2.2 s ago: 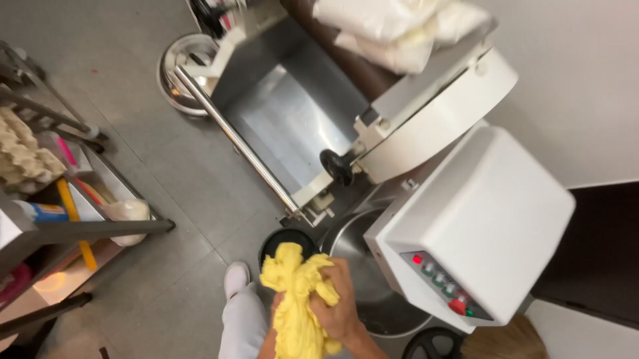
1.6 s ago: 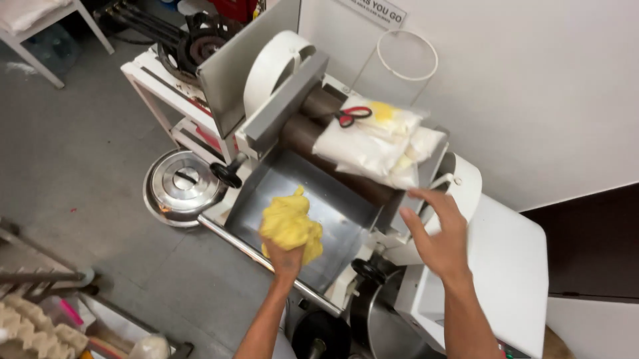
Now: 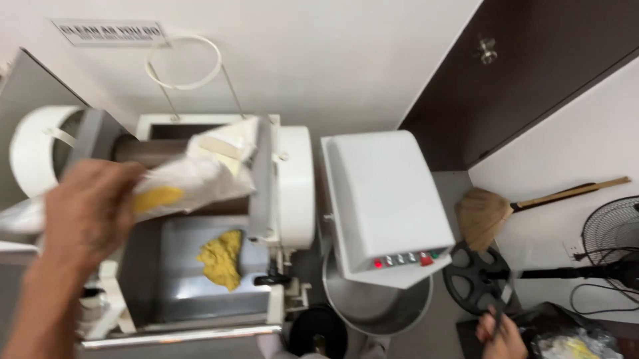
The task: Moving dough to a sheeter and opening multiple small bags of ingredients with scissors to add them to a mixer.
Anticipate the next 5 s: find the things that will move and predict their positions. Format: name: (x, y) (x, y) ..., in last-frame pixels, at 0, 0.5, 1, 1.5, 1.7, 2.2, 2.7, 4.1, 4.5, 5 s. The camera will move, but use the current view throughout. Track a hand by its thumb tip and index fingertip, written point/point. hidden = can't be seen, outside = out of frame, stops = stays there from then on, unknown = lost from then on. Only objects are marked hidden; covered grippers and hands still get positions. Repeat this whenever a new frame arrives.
red and black scissors: (501, 307) (569, 239) (576, 295) (538, 237) (543, 241) (527, 235) (507, 241) (482, 192) (545, 167) (549, 177)
large clear bag of flour: (150, 197) (392, 274) (391, 202) (392, 205) (396, 206) (395, 207) (402, 203) (397, 203) stops
bunch of small yellow and cream ingredient bags: (158, 198) (405, 246) (387, 213) (396, 215) (403, 215) (399, 216) (407, 216) (399, 216) (399, 216) (406, 205)
left hand: (129, 181)/(142, 172) (398, 211)/(395, 225) (391, 242)/(389, 243) (449, 235)/(445, 239) (462, 234)/(464, 240) (465, 237)/(468, 240) (475, 243)/(478, 248) unknown
right hand: (486, 307)/(493, 299) (546, 255)/(543, 246) (571, 320)/(561, 308) (545, 254)/(529, 249) (548, 250)/(535, 251) (520, 238)/(518, 241) (487, 239)/(492, 238) (456, 187)/(450, 191) (521, 172)/(508, 174) (532, 187)/(524, 189)

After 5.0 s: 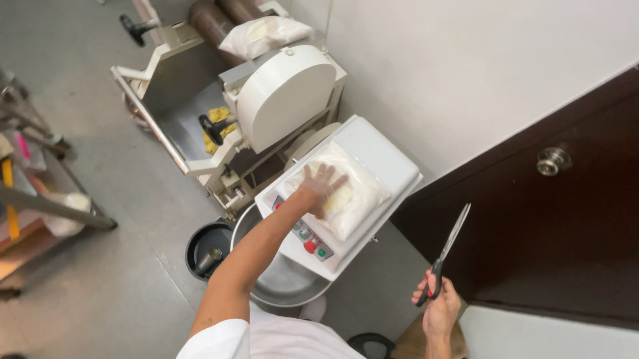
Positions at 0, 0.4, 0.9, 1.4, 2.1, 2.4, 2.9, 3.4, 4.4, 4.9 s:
red and black scissors: (439, 262) (384, 292) (374, 295) (382, 259) (340, 319) (334, 328) (346, 307) (312, 273) outside outside
bunch of small yellow and cream ingredient bags: (332, 189) (317, 215) (300, 208) (350, 187) (336, 175) stops
small bag of white granules: hidden hidden hidden hidden (316, 222) (294, 235) (280, 243) (280, 264) outside outside
left hand: (322, 221)/(345, 178) (299, 220)/(325, 196) (288, 209)/(304, 180) (336, 196)/(350, 161) (299, 222)/(323, 212) (279, 236)/(299, 230) (262, 243)/(286, 237) (259, 274)/(279, 264) outside outside
right hand: (430, 275)/(426, 275) (369, 301)/(369, 299) (361, 302)/(360, 299) (371, 268)/(368, 266) (317, 338)/(330, 329) outside/(345, 340) (351, 339)/(359, 318) (289, 280)/(306, 276) outside outside

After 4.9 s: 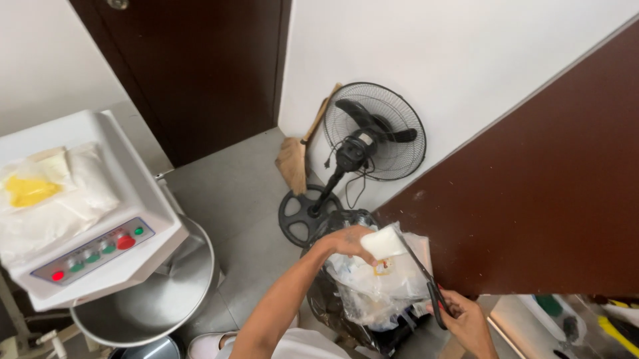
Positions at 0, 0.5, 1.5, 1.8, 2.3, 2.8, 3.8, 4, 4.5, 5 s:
red and black scissors: (428, 279) (399, 272) (236, 245) (194, 259) (260, 250) (219, 247) (77, 240) (125, 247) (101, 319) (172, 310)
bunch of small yellow and cream ingredient bags: (34, 185) (34, 185) (34, 185) (34, 185) (34, 185) (42, 167) (138, 294) (137, 300) (89, 352) (99, 344)
small bag of white granules: (383, 242) (353, 253) (169, 307) (185, 289) (237, 256) hidden hidden hidden hidden hidden
left hand: (374, 264)/(379, 250) (344, 274)/(351, 254) (164, 296)/(170, 301) (196, 286)/(204, 282) (50, 269)/(52, 268) (5, 164)/outside (112, 310)/(109, 297) (104, 322)/(91, 315) outside (111, 355)/(82, 354)
right hand: (428, 308)/(429, 294) (400, 303)/(405, 282) (233, 273)/(240, 262) (183, 280)/(198, 275) (247, 255)/(255, 250) unknown

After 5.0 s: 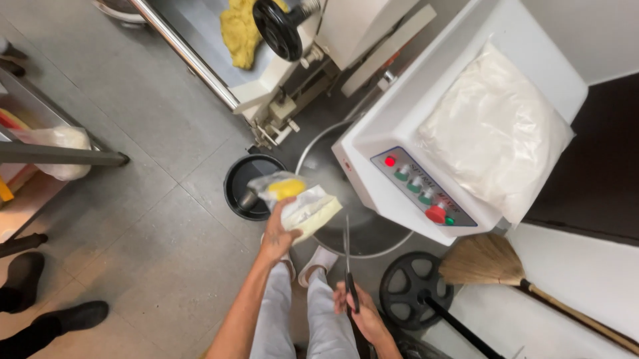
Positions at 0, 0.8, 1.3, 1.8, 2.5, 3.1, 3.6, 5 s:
red and black scissors: (348, 273) (347, 242) (347, 240) (351, 241) (369, 221) (335, 191) (348, 192) (348, 193)
bunch of small yellow and cream ingredient bags: (300, 202) (328, 195) (329, 197) (331, 198) (325, 189) (325, 199) (333, 198) (336, 201)
left hand: (299, 234)/(294, 200) (326, 216)/(322, 179) (326, 216)/(325, 181) (331, 217)/(331, 183) (317, 203)/(329, 190) (321, 210)/(333, 205) (319, 201)/(320, 200) (328, 204)/(329, 194)
right hand: (346, 292)/(337, 284) (352, 256)/(342, 264) (352, 250)/(342, 259) (353, 251)/(348, 258) (369, 231)/(374, 227) (342, 201)/(343, 190) (351, 201)/(358, 194) (352, 203)/(357, 196)

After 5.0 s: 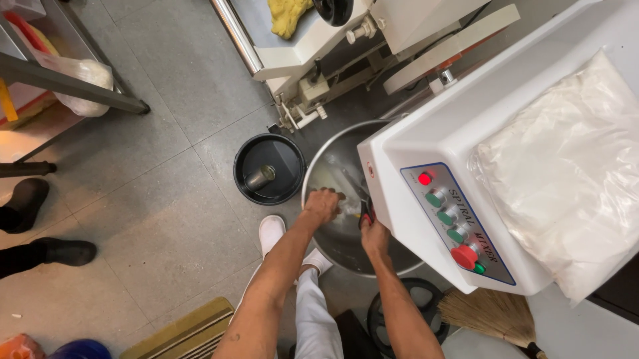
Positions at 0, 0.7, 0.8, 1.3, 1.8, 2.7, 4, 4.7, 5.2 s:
red and black scissors: (363, 202) (362, 201) (361, 201) (361, 203) (369, 218) (361, 227) (372, 238) (375, 240) (378, 240)
bunch of small yellow and cream ingredient bags: (347, 207) (346, 209) (347, 209) (349, 210) (351, 223) (345, 198) (341, 212) (344, 221) (347, 228)
left hand: (339, 209)/(342, 199) (336, 204)/(342, 197) (342, 211)/(347, 200) (345, 212)/(343, 212) (342, 213)/(339, 210) (337, 211)/(342, 190) (344, 198)/(328, 188) (344, 205)/(325, 190) (345, 215)/(329, 203)
right hand: (366, 215)/(373, 208) (363, 215)/(373, 202) (361, 217)/(371, 204) (361, 220)/(369, 206) (366, 221)/(367, 225) (355, 231)/(350, 233) (379, 233)/(378, 236) (375, 228)/(377, 236) (386, 230)/(385, 234)

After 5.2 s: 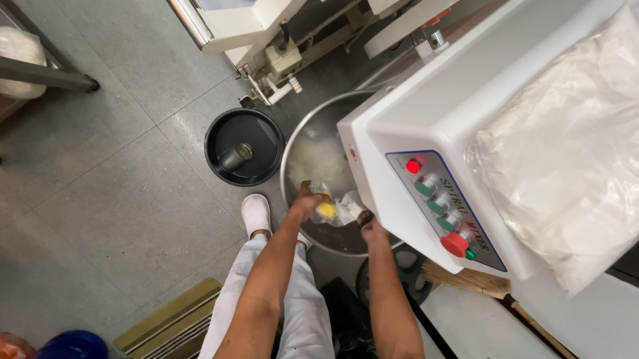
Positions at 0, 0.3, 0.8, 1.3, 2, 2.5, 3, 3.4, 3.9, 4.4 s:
left hand: (329, 196)/(312, 183) (330, 190)/(315, 184) (329, 193)/(313, 181) (335, 191)/(324, 188) (329, 190)/(315, 184) (325, 192)/(311, 183) (328, 197)/(314, 187) (327, 193)/(312, 186) (331, 196)/(314, 181) (334, 204)/(319, 192)
right hand: (373, 206)/(372, 210) (358, 204)/(359, 212) (371, 203)/(363, 206) (367, 208)/(362, 209) (372, 210)/(365, 211) (371, 210)/(365, 212) (372, 207)/(367, 209) (369, 209)/(361, 210) (368, 209)/(362, 211) (363, 206)/(362, 210)

